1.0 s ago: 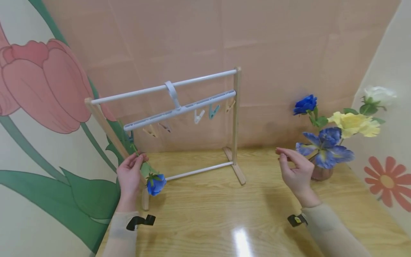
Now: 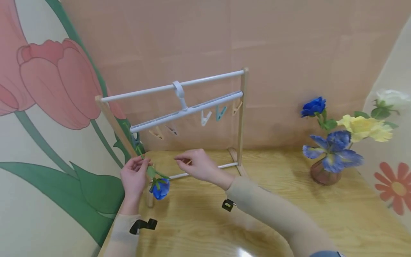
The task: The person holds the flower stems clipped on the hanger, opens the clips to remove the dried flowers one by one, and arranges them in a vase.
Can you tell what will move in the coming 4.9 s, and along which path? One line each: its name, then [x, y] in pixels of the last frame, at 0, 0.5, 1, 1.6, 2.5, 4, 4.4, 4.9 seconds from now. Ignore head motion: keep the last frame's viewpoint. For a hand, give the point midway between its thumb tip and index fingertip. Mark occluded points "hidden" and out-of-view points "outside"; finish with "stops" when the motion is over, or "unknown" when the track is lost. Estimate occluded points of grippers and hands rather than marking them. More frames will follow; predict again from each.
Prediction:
light blue rose with green stem: [158, 184] [158, 184] [160, 184] [160, 185] [158, 186] [164, 198] [174, 186] [162, 183]
left hand: [154, 158] [155, 160] [156, 160] [157, 161] [157, 161] [179, 172] [191, 172] [203, 172]
right hand: [183, 161] [155, 151] [144, 145] [145, 142] [147, 143] [194, 160] [217, 161] [241, 160]

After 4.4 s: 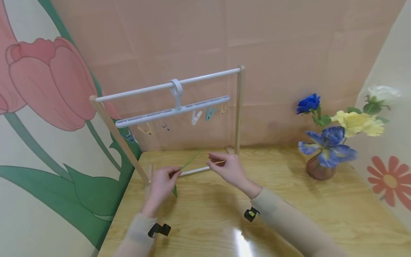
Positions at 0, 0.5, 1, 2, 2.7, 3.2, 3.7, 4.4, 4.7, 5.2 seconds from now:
light blue rose with green stem: [173, 186] [161, 183] [177, 175] [194, 165] [199, 163] [264, 124] [396, 104] outside outside [389, 112]
left hand: [189, 171] [202, 171] [216, 174] [230, 177] [233, 177] [226, 170] [223, 172] [218, 171] [218, 173] [218, 176]
right hand: [215, 160] [238, 158] [235, 168] [236, 182] [241, 180] [282, 158] [368, 146] [394, 130] [376, 132] [357, 139]

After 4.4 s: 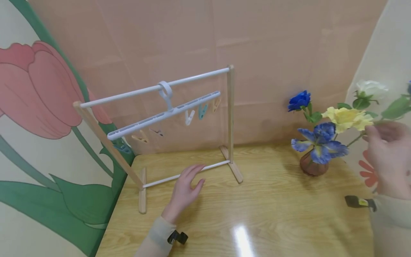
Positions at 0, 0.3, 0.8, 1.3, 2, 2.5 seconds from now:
light blue rose with green stem: [399, 106] [399, 103] [378, 107] [381, 109] [360, 115] [368, 145]
right hand: [383, 124] [366, 127] [348, 135] [351, 137] [342, 144] [340, 156]

